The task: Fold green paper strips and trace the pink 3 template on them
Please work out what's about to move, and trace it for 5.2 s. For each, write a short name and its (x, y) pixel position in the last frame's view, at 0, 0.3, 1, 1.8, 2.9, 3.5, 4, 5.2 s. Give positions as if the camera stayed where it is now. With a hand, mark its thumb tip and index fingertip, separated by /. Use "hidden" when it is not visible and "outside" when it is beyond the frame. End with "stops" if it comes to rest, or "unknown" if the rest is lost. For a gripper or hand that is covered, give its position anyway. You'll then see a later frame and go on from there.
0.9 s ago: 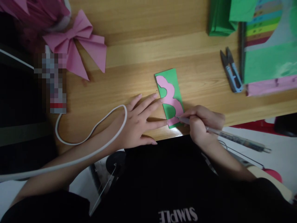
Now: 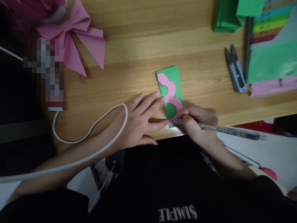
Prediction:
clear gel pen: (217, 129) (216, 128) (210, 133) (225, 106) (225, 93) (226, 93) (224, 96) (233, 109)
left hand: (157, 144)/(171, 121) (157, 144)/(170, 121) (159, 143)/(168, 121) (172, 144)/(168, 123) (177, 142)/(180, 113) (180, 142)/(181, 113) (183, 142)/(181, 113) (183, 140)/(181, 113)
right hand: (183, 115)/(175, 123) (183, 114)/(176, 121) (182, 118)/(176, 109) (194, 89)/(184, 99) (193, 87)/(186, 93) (192, 89)/(185, 95) (193, 89)/(185, 96) (200, 99)/(193, 104)

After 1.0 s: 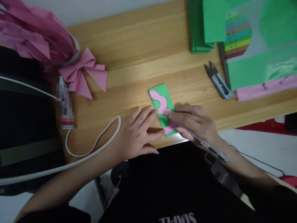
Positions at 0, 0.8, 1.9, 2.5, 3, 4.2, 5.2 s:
clear gel pen: (200, 140) (208, 114) (207, 103) (208, 103) (206, 106) (217, 116) (218, 125)
left hand: (158, 152)/(164, 131) (170, 153)/(165, 132) (175, 150)/(174, 122) (178, 150)/(175, 122) (180, 150)/(175, 122) (179, 147)/(174, 122) (178, 147)/(175, 123)
right hand: (174, 127)/(167, 119) (179, 103)/(174, 110) (181, 99)/(175, 105) (180, 101)/(175, 107) (180, 101)/(174, 108) (189, 109)/(182, 114) (190, 112)/(183, 118)

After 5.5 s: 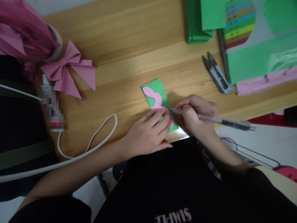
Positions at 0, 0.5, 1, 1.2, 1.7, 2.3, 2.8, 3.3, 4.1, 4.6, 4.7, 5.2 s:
clear gel pen: (212, 119) (204, 108) (220, 115) (220, 120) (216, 121) (213, 140) (211, 147) (211, 150) (210, 156) (210, 158) (210, 158) (216, 158)
left hand: (174, 145)/(171, 121) (174, 145)/(171, 121) (173, 145)/(171, 120) (173, 145)/(171, 120) (174, 145)/(171, 120) (172, 143)/(170, 121) (172, 142)/(171, 121) (165, 126)/(171, 120) stops
right hand: (183, 106)/(177, 112) (177, 101)/(171, 107) (189, 105)/(181, 109) (189, 109)/(180, 114) (187, 109)/(180, 116) (185, 120)/(179, 122) (185, 125)/(179, 126) (186, 128)/(180, 128) (188, 131)/(181, 134) (187, 131)/(180, 134) (186, 131)/(180, 135) (190, 131)/(182, 134)

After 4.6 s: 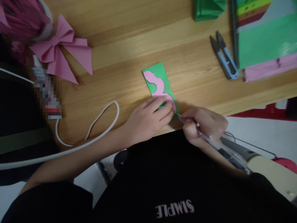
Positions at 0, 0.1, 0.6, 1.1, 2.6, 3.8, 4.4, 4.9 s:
pink 3-shaped paper template: (160, 91) (160, 91) (160, 91) (160, 91) (160, 91) (160, 91) (161, 88) (174, 84)
clear gel pen: (214, 144) (215, 144) (221, 144) (216, 137) (212, 144) (236, 113) (251, 105) (210, 94)
left hand: (167, 115)/(173, 110) (167, 115)/(173, 109) (167, 116)/(173, 110) (167, 115)/(173, 112) (168, 115)/(173, 112) (165, 117)/(171, 110) (157, 118)/(162, 112) (172, 113)/(178, 106)
right hand: (190, 118)/(183, 121) (189, 118)/(183, 122) (194, 118)/(185, 121) (193, 116)/(184, 116) (180, 122)/(173, 125) (208, 105)/(204, 110) (234, 80)/(198, 88) (182, 89)/(183, 80)

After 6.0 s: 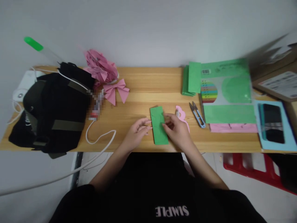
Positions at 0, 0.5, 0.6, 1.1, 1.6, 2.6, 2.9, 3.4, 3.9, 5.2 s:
single folded green paper strip: (159, 125) (161, 117) (161, 118) (159, 114) (198, 79) (194, 76) hidden hidden hidden hidden
stack of folded green paper strips: (191, 79) (191, 79) (191, 79) (191, 79) (191, 80) (193, 80) (188, 72) (159, 115) (146, 122) (146, 125)
left hand: (150, 127)/(150, 120) (154, 114)/(154, 113) (149, 111)/(151, 110) (162, 112)/(162, 105) (194, 74)/(189, 74) unknown
right hand: (163, 125)/(162, 116) (166, 109)/(168, 105) (168, 109)/(169, 104) (169, 107)/(165, 110) (203, 70)/(203, 74) (197, 67)/(196, 67) (189, 79)/(188, 71) (158, 109)/(153, 100) (139, 121)/(147, 106) (159, 127)/(155, 128)

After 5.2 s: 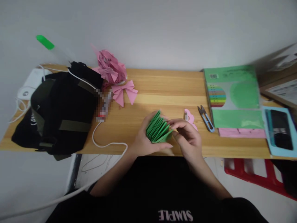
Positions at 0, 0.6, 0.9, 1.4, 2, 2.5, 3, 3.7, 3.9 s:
stack of folded green paper strips: (159, 129) (173, 142) (179, 141) (184, 142) (176, 143) (171, 142) (183, 146) (179, 144) (175, 144)
left hand: (172, 144)/(161, 113) (175, 164)/(164, 117) (173, 161)/(163, 115) (171, 158)/(161, 116) (172, 164)/(162, 119) (172, 164)/(162, 118) (171, 168)/(162, 118) stops
right hand: (174, 131)/(171, 132) (189, 137)/(191, 144) (209, 141)/(202, 146) (223, 143)/(213, 147) (202, 146)/(201, 150) (186, 148)/(189, 138) (219, 151)/(212, 158) (209, 158)/(207, 152) (197, 150)/(202, 139)

